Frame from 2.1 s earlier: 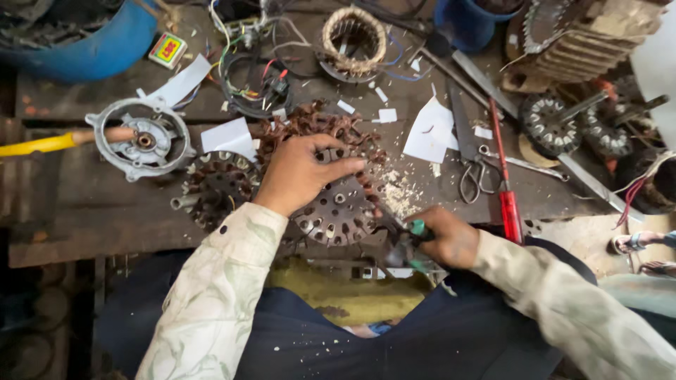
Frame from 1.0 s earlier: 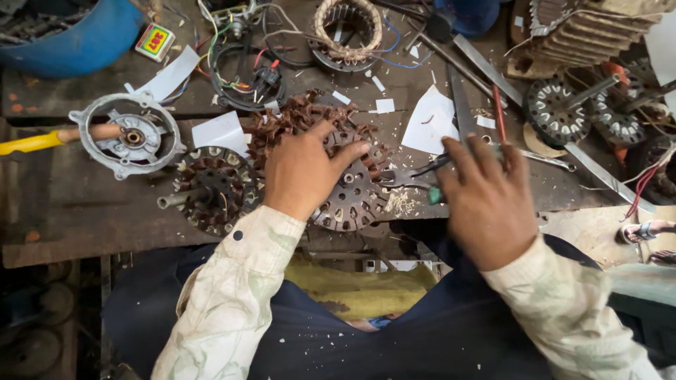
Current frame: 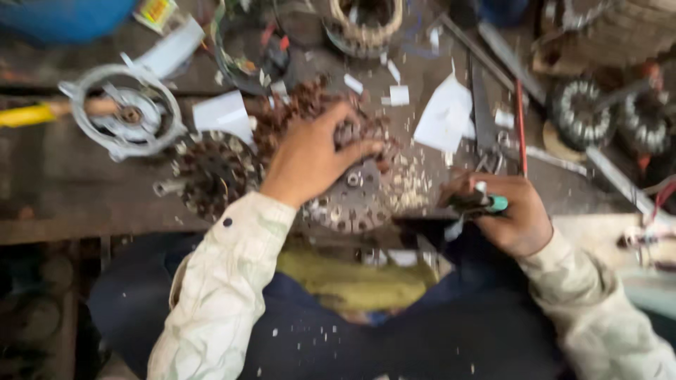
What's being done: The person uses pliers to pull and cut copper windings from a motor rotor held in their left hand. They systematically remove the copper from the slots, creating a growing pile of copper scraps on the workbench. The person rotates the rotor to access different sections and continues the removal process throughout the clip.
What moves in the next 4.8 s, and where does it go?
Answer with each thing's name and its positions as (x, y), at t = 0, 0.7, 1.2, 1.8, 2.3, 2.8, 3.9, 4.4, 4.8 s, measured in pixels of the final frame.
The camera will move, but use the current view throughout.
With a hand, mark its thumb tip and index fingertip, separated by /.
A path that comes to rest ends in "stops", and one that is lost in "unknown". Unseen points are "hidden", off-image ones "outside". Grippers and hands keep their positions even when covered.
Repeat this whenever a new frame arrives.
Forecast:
green-handled pliers: (477, 203) (448, 179) (424, 185) (433, 203) (414, 217) (415, 215) (427, 189) (459, 216) (429, 201)
bare slotted motor rotor: (353, 182) (355, 176) (350, 182) (353, 194) (345, 184) (347, 169) (346, 179) (359, 191) (357, 185)
left hand: (374, 150)/(352, 133) (369, 139)/(330, 124) (377, 146)/(337, 131) (392, 172)/(363, 149) (384, 159)/(362, 135) (380, 144)/(350, 135) (363, 126)/(327, 121) (380, 145)/(343, 141) (374, 136)/(334, 138)
right hand: (474, 207)/(462, 203) (468, 203)/(456, 171) (449, 192)/(451, 176) (464, 217)/(432, 205) (438, 230)/(422, 202) (431, 232)/(428, 214) (461, 209)/(443, 184) (477, 241)/(463, 211) (456, 224)/(447, 206)

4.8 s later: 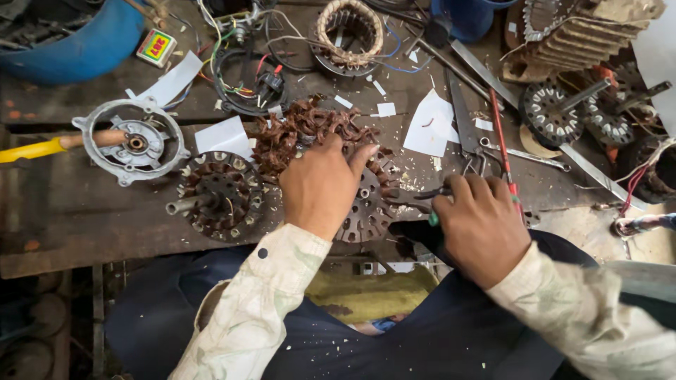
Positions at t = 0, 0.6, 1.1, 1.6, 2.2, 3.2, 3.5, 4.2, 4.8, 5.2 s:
green-handled pliers: (427, 204) (430, 211) (443, 158) (432, 184) (422, 201) (427, 179) (427, 181) (442, 163) (445, 148) (449, 137)
bare slotted motor rotor: (359, 194) (351, 175) (348, 184) (346, 190) (345, 190) (352, 192) (352, 194) (344, 196) (197, 152) (284, 187)
left hand: (371, 147)/(333, 151) (371, 127)/(333, 129) (356, 131)/(327, 134) (370, 141)/(330, 144) (376, 130)/(341, 122) (379, 151)/(335, 152) (382, 154)/(337, 156) (356, 145)/(339, 147) (195, 128)/(252, 107) (287, 181)/(324, 159)
right hand: (454, 224)/(444, 207) (445, 221)/(435, 202) (463, 166)/(459, 156) (457, 198)/(443, 174) (426, 206)/(409, 190) (458, 180)/(448, 162) (453, 187)/(449, 169) (462, 170)/(453, 156) (450, 172)/(466, 162) (417, 193)/(441, 134)

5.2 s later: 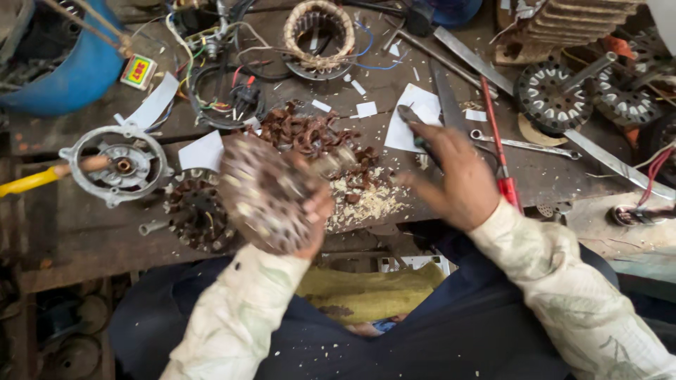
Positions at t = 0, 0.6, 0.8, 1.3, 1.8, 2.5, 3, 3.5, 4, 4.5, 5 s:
green-handled pliers: (420, 131) (460, 133) (460, 133) (460, 133) (460, 133) (392, 128) (413, 100) (362, 159) (463, 108) (279, 218) (290, 230)
bare slotted motor rotor: (269, 193) (388, 223) (460, 143) (479, 88) (436, 81) stops
copper-wound motor rotor: (201, 211) (201, 211) (201, 211) (201, 211) (201, 211) (175, 202) (186, 191) (109, 200) (174, 197) (200, 192) (218, 194)
left hand: (258, 189)/(294, 164) (410, 269)/(402, 265) (428, 285)/(419, 279) (422, 270)/(414, 258) (178, 148)/(171, 132) (170, 193)/(128, 172) (170, 166)/(156, 181) (91, 186)/(111, 131) (141, 174)/(151, 120) (169, 168)/(181, 121) (187, 167)/(200, 123)
right hand: (396, 191)/(418, 127) (402, 213)/(422, 204) (487, 112)/(500, 120) (493, 58)/(518, 68) (498, 85)/(511, 84) (402, 140)/(423, 127) (434, 108)/(426, 108) (368, 190)/(371, 178) (491, 89)/(498, 50) (353, 233)/(318, 203) (338, 252)/(323, 223)

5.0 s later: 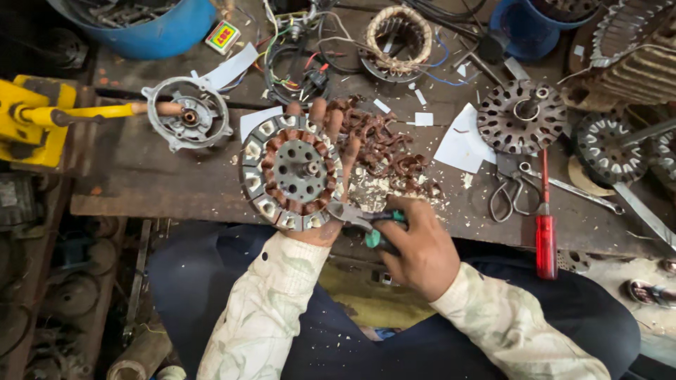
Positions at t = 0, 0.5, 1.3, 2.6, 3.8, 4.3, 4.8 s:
green-handled pliers: (368, 222) (428, 187) (398, 202) (392, 228) (404, 257) (383, 242) (383, 247)
copper-wound motor rotor: (292, 172) (291, 169) (295, 172) (336, 206) (326, 208) (314, 193) (317, 199)
left hand: (272, 140)/(295, 104) (266, 144)/(291, 104) (273, 143)/(294, 104) (331, 174)/(349, 143) (287, 146)/(304, 112) (290, 156)/(305, 121) (298, 162)/(314, 134)
right hand: (383, 256)/(379, 225) (411, 222)/(413, 200) (423, 240)/(404, 202) (399, 254)/(392, 211) (402, 263)/(414, 231) (407, 268)/(392, 241) (405, 268)/(395, 247)

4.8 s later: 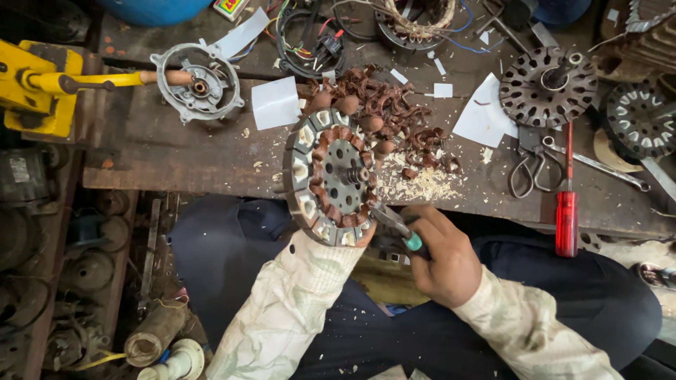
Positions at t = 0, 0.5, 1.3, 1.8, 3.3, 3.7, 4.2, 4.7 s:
green-handled pliers: (401, 230) (398, 234) (413, 233) (400, 230) (508, 194) (418, 224) (404, 220) (402, 236)
copper-wound motor rotor: (332, 177) (358, 199) (338, 195) (340, 192) (332, 171) (324, 171) (338, 182) (353, 207)
left hand: (311, 136)/(329, 106) (337, 160)/(356, 131) (300, 159)/(330, 122) (316, 151)/(339, 123) (310, 120)/(335, 78) (300, 124)/(322, 85) (319, 134)/(340, 107) (355, 169)/(367, 139)
right hand: (422, 250)/(412, 228) (397, 243)/(393, 216) (413, 248)/(429, 214) (425, 262)/(408, 229) (470, 197)/(479, 185) (432, 248)/(426, 228) (429, 258)/(417, 219) (427, 263)/(414, 229)

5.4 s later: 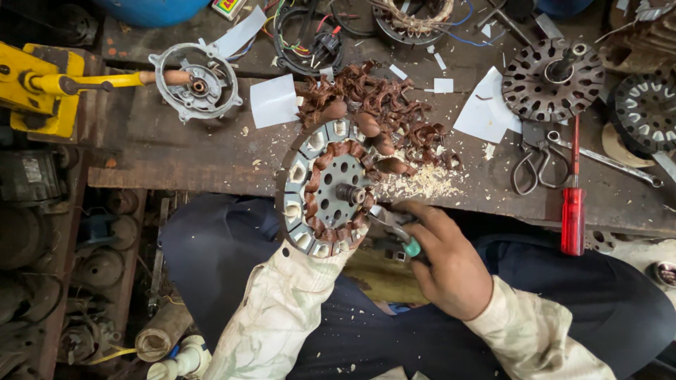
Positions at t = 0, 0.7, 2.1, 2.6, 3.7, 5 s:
green-handled pliers: (397, 230) (400, 225) (400, 207) (398, 208) (403, 221) (441, 211)
copper-wound motor rotor: (330, 189) (327, 184) (311, 177) (311, 177) (348, 207) (341, 185)
left hand: (327, 150)/(344, 120) (328, 144)/(344, 117) (285, 137)/(306, 93) (281, 132)/(306, 107) (342, 175)/(366, 142) (325, 129)/(378, 112)
right hand: (419, 261)/(404, 226) (423, 254)/(405, 223) (399, 227)/(419, 195) (426, 244)/(405, 209) (405, 234)/(422, 189) (454, 235)/(438, 209)

